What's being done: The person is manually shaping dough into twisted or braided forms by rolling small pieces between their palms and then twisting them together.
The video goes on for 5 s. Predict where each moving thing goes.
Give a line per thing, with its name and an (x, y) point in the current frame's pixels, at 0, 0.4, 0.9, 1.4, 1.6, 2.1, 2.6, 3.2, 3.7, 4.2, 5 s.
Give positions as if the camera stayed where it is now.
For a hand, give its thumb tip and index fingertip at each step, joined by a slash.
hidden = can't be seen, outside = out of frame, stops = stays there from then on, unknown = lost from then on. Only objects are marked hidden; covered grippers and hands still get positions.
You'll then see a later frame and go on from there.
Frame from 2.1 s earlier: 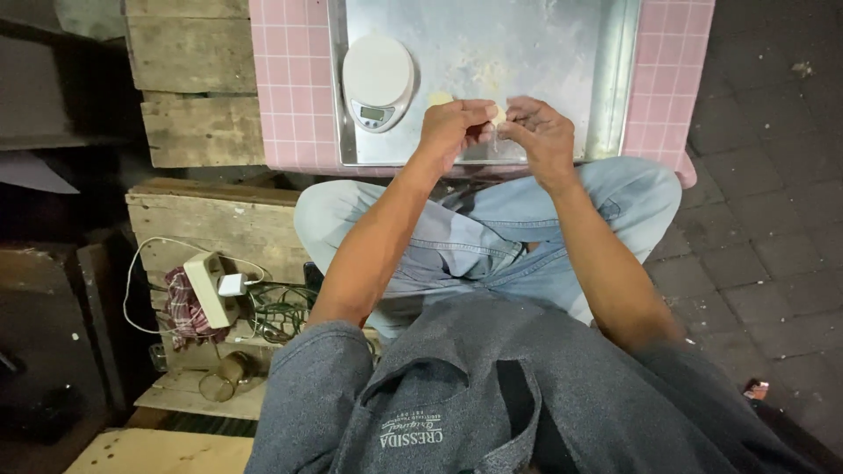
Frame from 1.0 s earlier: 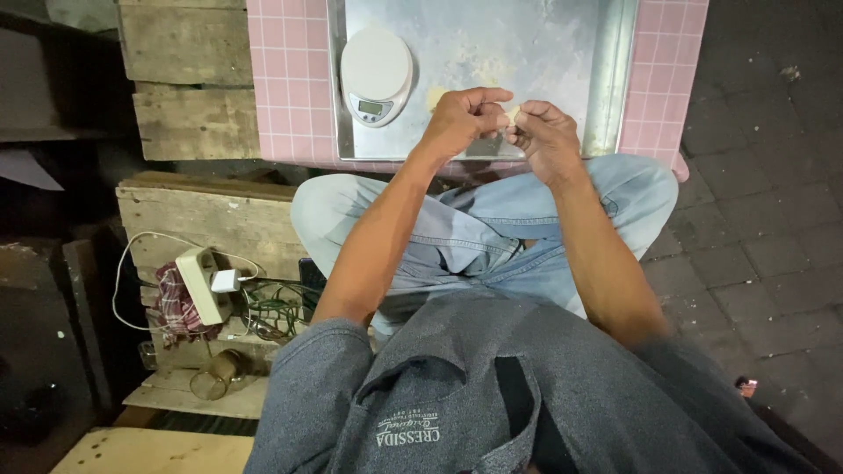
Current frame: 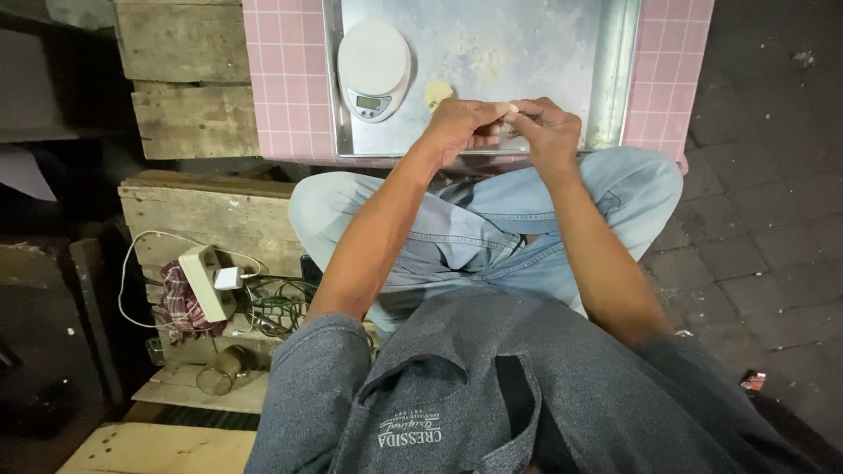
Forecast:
small dough piece: (511, 111) (509, 110) (503, 108) (507, 113) (502, 114) (508, 109) (502, 111) (509, 108) (494, 109) stops
left hand: (506, 108)/(503, 111) (504, 105)/(504, 105) (501, 108)/(501, 98) (505, 102)/(504, 110) (503, 105)/(500, 111) (506, 100)/(505, 115) (502, 102)/(503, 104) (504, 100)/(506, 107) (491, 116)/(476, 122) (422, 61)/(429, 45) (483, 105)/(481, 104)
right hand: (506, 114)/(513, 103) (516, 111)/(516, 108) (510, 109)/(506, 100) (504, 118)/(507, 105) (500, 119)/(507, 106) (512, 113)/(518, 96) (499, 112)/(506, 108) (504, 113)/(511, 103) (494, 112)/(496, 102) (503, 110)/(508, 96) (489, 120)/(498, 97)

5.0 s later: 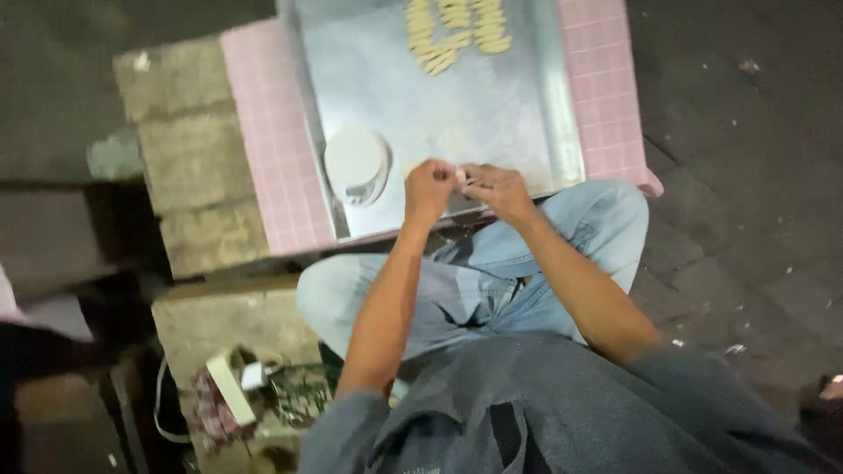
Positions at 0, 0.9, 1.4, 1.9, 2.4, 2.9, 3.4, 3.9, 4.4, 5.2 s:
left hand: (455, 177)/(453, 176) (459, 174)/(458, 171) (466, 172)/(469, 173) stops
right hand: (462, 189)/(466, 168) (465, 180)/(464, 161) (473, 171)/(475, 164) (471, 174)/(472, 161) (469, 172)/(471, 160) (473, 169)/(465, 158) (465, 181)/(466, 163) (469, 178)/(471, 165) (466, 181)/(470, 167) (463, 183)/(463, 175)

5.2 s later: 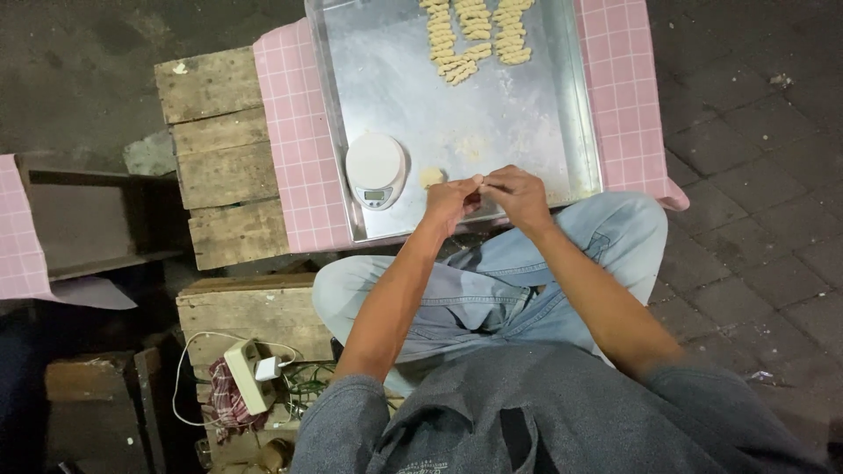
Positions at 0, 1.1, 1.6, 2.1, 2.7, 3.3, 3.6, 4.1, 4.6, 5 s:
left hand: (483, 175)/(480, 183) (482, 173)/(481, 176) (484, 176)/(482, 171) (487, 172)/(483, 166) (492, 175)/(489, 179) (487, 173)/(486, 168) (484, 173)/(485, 176) (486, 174)/(479, 170) (490, 173)/(490, 176) (488, 172)/(489, 180)
right hand: (480, 187)/(480, 180) (490, 183)/(490, 171) (491, 180)/(496, 172) (493, 176)/(490, 174) (484, 185)/(490, 173) (482, 182)/(484, 169) (489, 182)/(494, 171) (491, 179)/(493, 167) (484, 187)/(490, 168) (488, 181)/(493, 171)

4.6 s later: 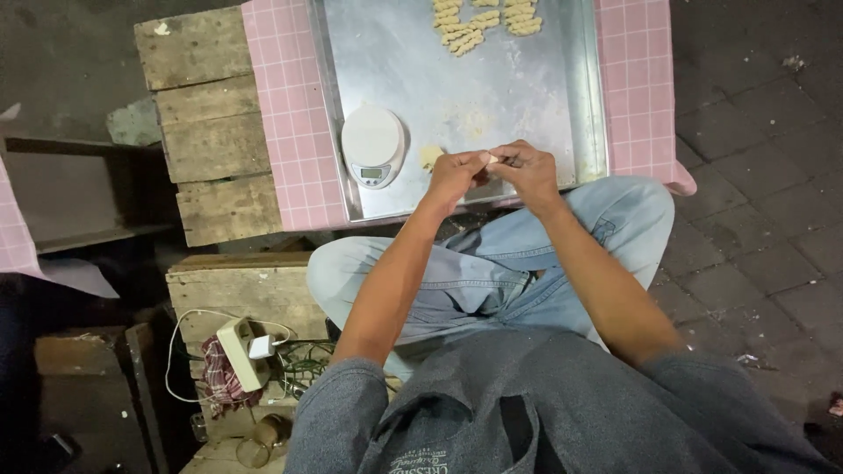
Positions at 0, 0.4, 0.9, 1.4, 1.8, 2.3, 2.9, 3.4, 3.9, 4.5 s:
small dough piece: (493, 158) (495, 158) (495, 167) (536, 139) (534, 130) (530, 134) (535, 137) stops
left hand: (493, 154)/(492, 156) (491, 152)/(491, 160) (495, 167)/(491, 172) (458, 139)/(453, 131) (451, 139)/(441, 126) (441, 132)/(436, 123) (436, 133)/(431, 125) (434, 137)/(429, 132) (435, 145)/(429, 138) (438, 169)/(428, 149)
right hand: (486, 168)/(493, 148) (490, 162)/(496, 151) (479, 175)/(482, 152) (533, 135)/(527, 127) (526, 138)/(528, 121) (535, 126)/(521, 125) (533, 135)/(530, 125) (536, 135)/(533, 126) (526, 143)/(527, 139) (524, 144)/(527, 128)

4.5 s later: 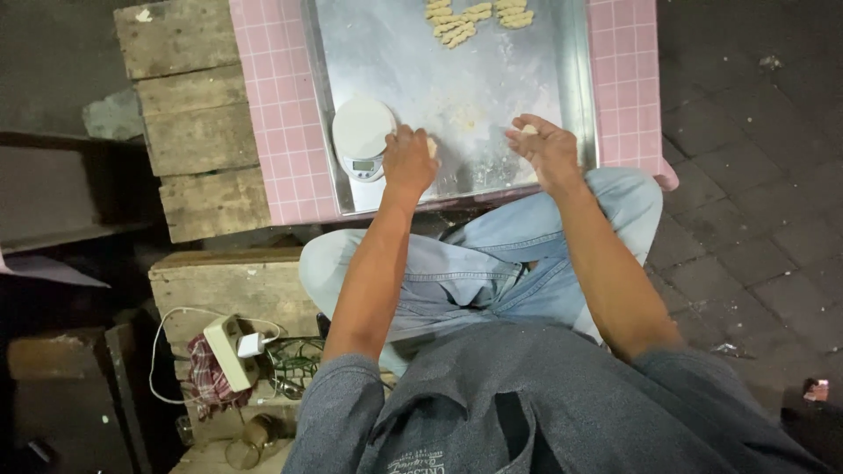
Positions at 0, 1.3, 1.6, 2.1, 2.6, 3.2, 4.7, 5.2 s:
small dough piece: (529, 130) (552, 112) (540, 107) (545, 104) (551, 107) hidden hidden hidden
larger dough lump: (431, 147) (435, 120) (440, 120) (440, 128) (437, 134) hidden (404, 147) (404, 147)
left hand: (431, 160)/(421, 139) (445, 127)/(441, 111) (446, 123)/(446, 110) (445, 138)/(442, 124) (432, 145)/(433, 133) (456, 135)/(433, 108) (442, 115)/(456, 80) (422, 91)/(447, 58)
right hand: (518, 134)/(520, 117) (542, 114)/(539, 109) (538, 103)/(537, 96) (538, 104)/(538, 93) (551, 85)/(544, 111) (537, 105)/(534, 106) (479, 85)/(493, 42) (449, 120)/(466, 69)

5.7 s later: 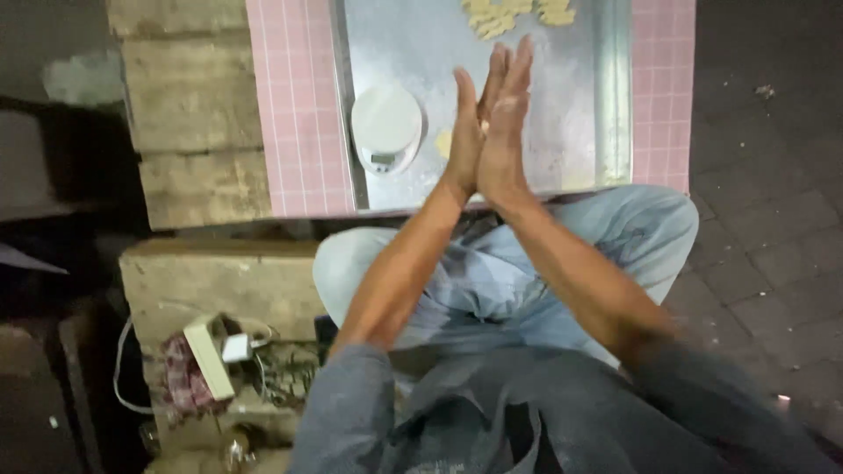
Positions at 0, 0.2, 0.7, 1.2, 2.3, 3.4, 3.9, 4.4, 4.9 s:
small dough piece: (485, 126) (503, 105) (511, 117) hidden (517, 83) (533, 91) (541, 97) stops
left hand: (466, 81)/(511, 58) (463, 84)/(519, 63) (489, 90)/(528, 68) (469, 89)/(516, 58) (525, 89)/(528, 83) (537, 102)/(539, 87) (538, 110)/(539, 90) (539, 106)/(530, 80) (531, 102)/(535, 92)
right hand: (515, 89)/(545, 44) (553, 32)/outside (560, 47)/outside (548, 33)/outside (551, 93)/(552, 88) (544, 110)/(548, 103) (553, 102)/(558, 97) (550, 103)/(549, 103) (542, 114)/(542, 99)

